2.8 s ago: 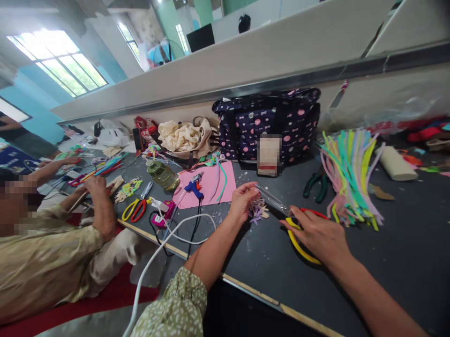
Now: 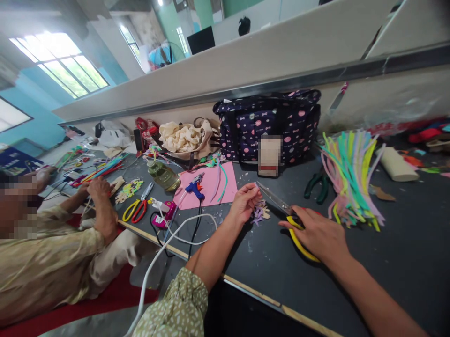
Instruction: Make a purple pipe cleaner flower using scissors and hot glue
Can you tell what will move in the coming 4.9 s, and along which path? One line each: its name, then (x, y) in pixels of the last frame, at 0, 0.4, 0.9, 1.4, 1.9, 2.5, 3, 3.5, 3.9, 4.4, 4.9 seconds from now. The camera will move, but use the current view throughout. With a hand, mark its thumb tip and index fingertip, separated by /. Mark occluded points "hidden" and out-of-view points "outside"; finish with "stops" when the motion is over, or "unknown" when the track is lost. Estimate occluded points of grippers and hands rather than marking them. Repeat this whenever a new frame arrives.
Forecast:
right hand: (284, 221)/(293, 210) (286, 220)/(293, 210) (287, 220)/(295, 209) (287, 221)/(295, 210) (288, 220)/(296, 213) (297, 218)/(296, 208) (295, 220)/(294, 207) (294, 223)/(292, 209) (295, 222)/(292, 210) (296, 224)/(292, 211) (295, 219)/(296, 207)

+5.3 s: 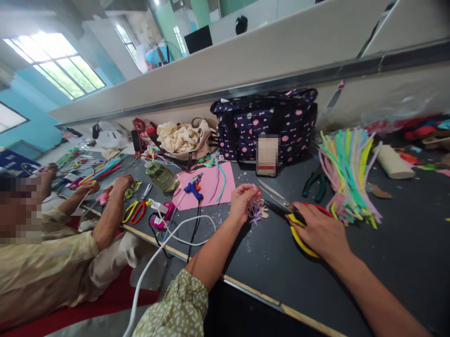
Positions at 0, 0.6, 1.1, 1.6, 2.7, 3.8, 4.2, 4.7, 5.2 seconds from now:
scissors with yellow and red handles: (292, 212) (289, 213) (289, 215) (289, 215) (311, 201) (300, 206) (292, 214) (295, 214) (290, 215)
short purple pipe cleaner piece: (255, 187) (256, 186) (256, 187) (258, 188) hidden (266, 190) (256, 186) (251, 184) (252, 183)
left hand: (259, 189)/(254, 188) (259, 191)/(255, 186) (259, 190)/(256, 187) (260, 190)/(256, 187) (279, 210)/(283, 208) (267, 192)/(265, 194) (258, 188)/(255, 188) (243, 181)/(251, 183) (234, 186)/(247, 181)
right hand: (292, 217)/(295, 206) (292, 219)/(291, 206) (293, 220)/(291, 206) (294, 221)/(291, 208) (301, 205)/(311, 201) (294, 211)/(301, 203) (287, 219)/(291, 206) (290, 218)/(294, 207) (285, 220)/(290, 209)

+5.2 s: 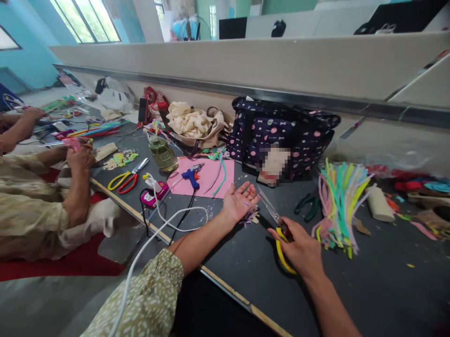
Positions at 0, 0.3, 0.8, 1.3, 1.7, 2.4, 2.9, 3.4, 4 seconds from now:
short purple pipe cleaner piece: (253, 186) (253, 185) (253, 184) (255, 189) (255, 188) (254, 191) (257, 192) (256, 197) (255, 196)
left hand: (234, 184)/(248, 183) (231, 181)/(242, 183) (250, 192)/(250, 182) (253, 190)/(253, 188) (252, 186)/(253, 187) (254, 188)/(249, 190) (257, 190)/(253, 191) (259, 201)/(255, 200) (255, 201)/(254, 201)

